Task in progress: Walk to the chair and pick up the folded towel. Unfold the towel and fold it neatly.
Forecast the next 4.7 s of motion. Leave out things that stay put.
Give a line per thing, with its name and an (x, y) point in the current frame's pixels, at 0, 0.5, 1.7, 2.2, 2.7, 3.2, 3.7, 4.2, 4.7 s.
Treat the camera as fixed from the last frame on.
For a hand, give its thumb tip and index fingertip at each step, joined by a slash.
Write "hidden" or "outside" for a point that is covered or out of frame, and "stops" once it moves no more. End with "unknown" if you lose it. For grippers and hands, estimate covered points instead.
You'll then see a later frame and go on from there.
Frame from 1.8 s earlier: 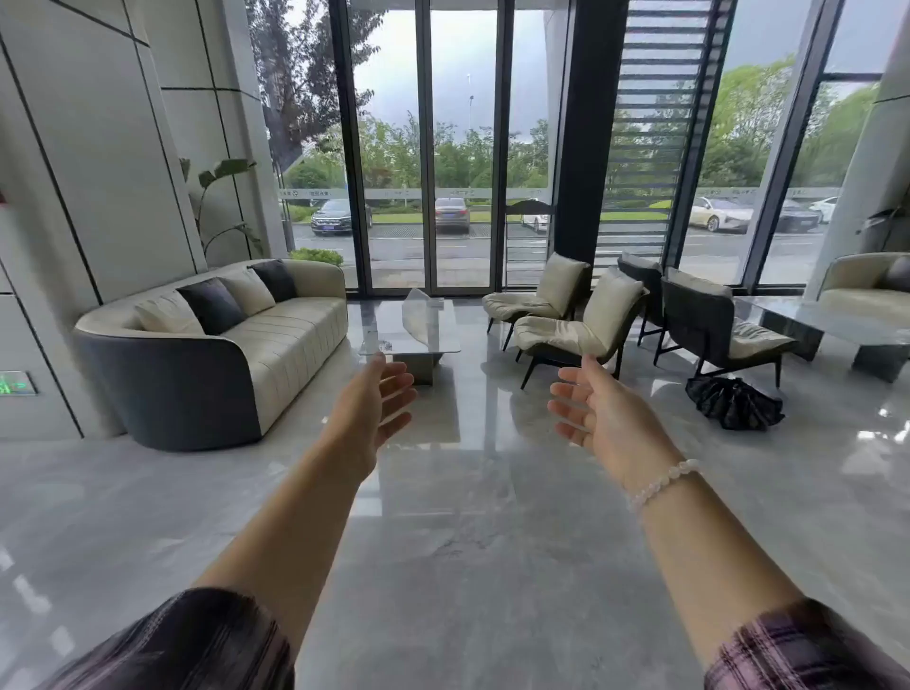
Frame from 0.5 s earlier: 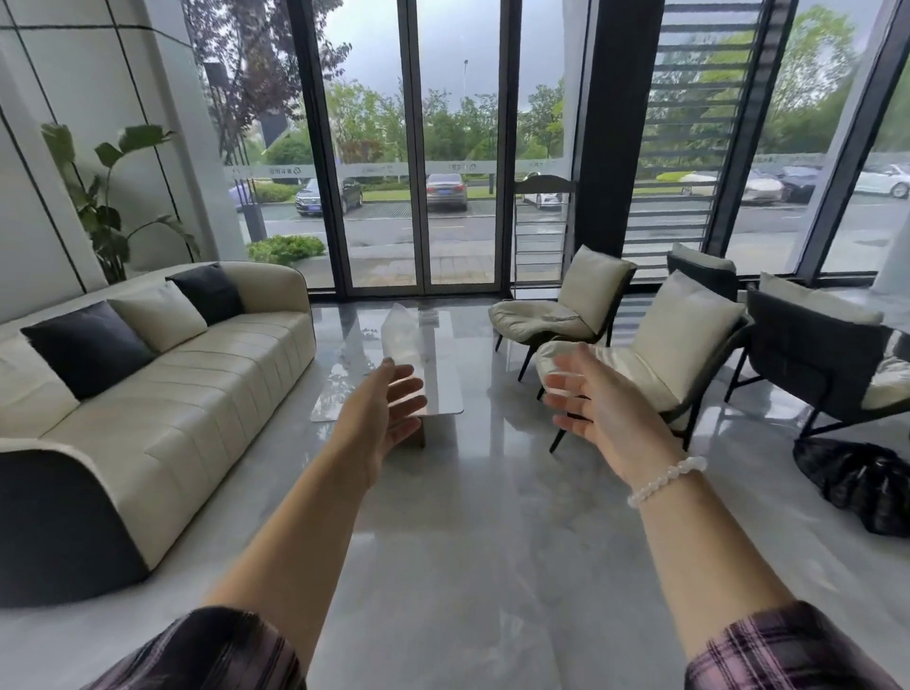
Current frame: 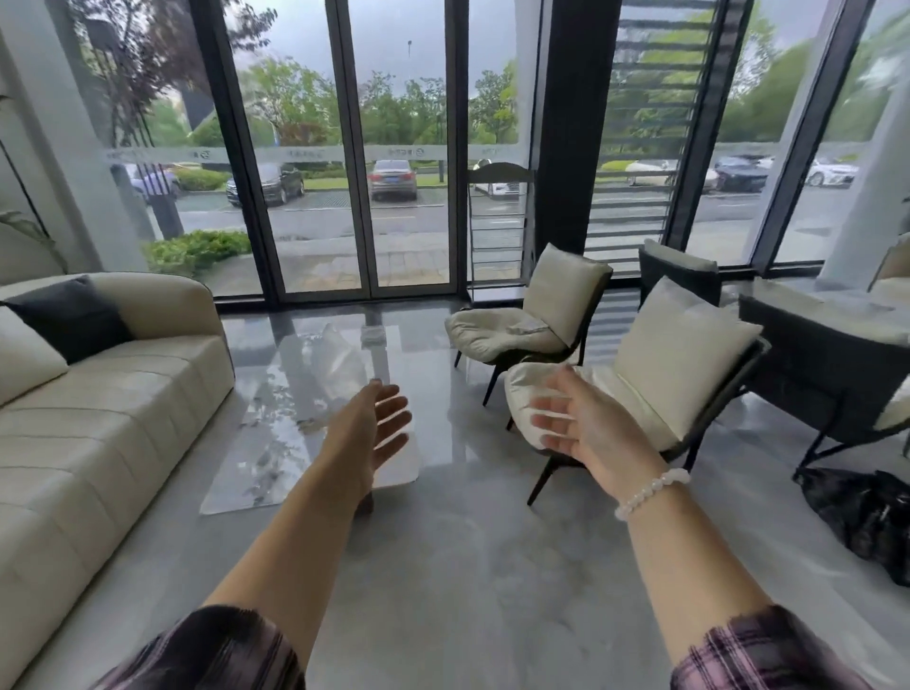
pink and white striped towel: (528, 327) (528, 327) (528, 327) (528, 327) (528, 327) (528, 327) (527, 331) (533, 277) (526, 218)
left hand: (379, 382)/(404, 391) (453, 281)/(464, 283) (458, 235)/(463, 238) (476, 238)/(479, 240) (506, 262)/(509, 265) (508, 310)/(511, 312) (517, 315)/(519, 316) (526, 271)/(528, 272) (522, 205)/(522, 210)
right hand: (557, 365)/(536, 383) (540, 286)/(530, 299) (498, 239)/(495, 243) (508, 240)/(506, 243) (528, 268)/(525, 269) (533, 316)/(533, 319) (535, 322)/(533, 321) (525, 267)/(524, 270) (521, 211)/(525, 213)

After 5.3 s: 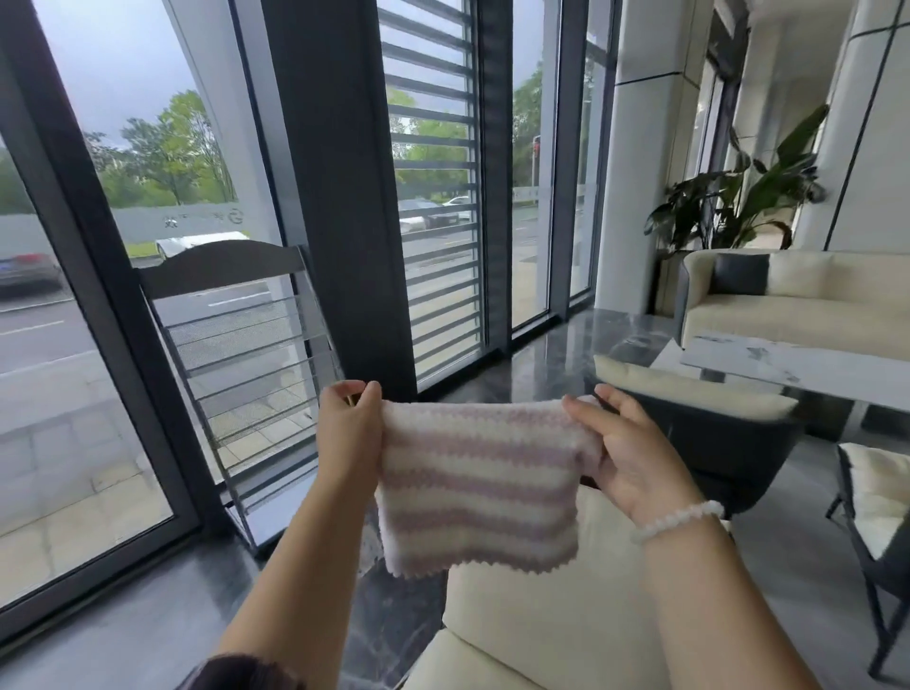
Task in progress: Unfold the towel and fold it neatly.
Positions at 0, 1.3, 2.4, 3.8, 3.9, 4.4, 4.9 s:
pink and white striped towel: (481, 484) (455, 407) (396, 463) hidden hidden hidden hidden
left hand: (374, 379)/(372, 382) (360, 362)/(358, 374) (359, 420)/(394, 416) unknown
right hand: (562, 403)/(590, 382) (546, 353)/(553, 362) (359, 427)/(394, 409) unknown

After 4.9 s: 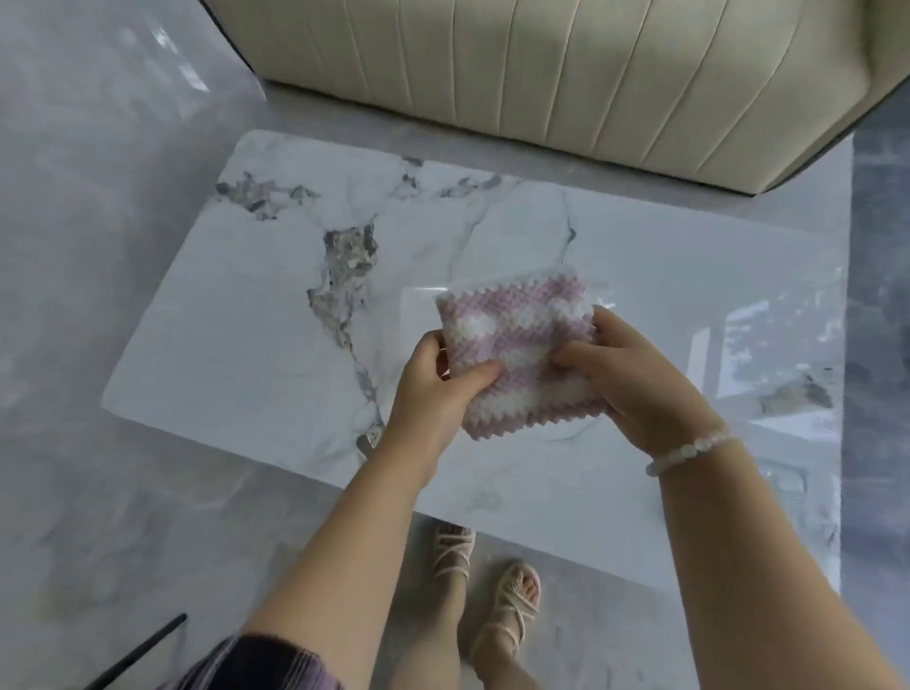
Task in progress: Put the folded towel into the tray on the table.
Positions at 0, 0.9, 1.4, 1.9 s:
pink and white striped towel: (520, 354) (484, 346) stops
clear plastic tray: (505, 356) (505, 356) (505, 356) (516, 325)
left hand: (499, 360)/(479, 334) (473, 348)/(464, 333) (422, 384)/(407, 376) (447, 367)/(442, 356)
right hand: (553, 357)/(543, 338) (503, 345)/(506, 345) (587, 357)/(597, 334) (612, 396)/(608, 399)

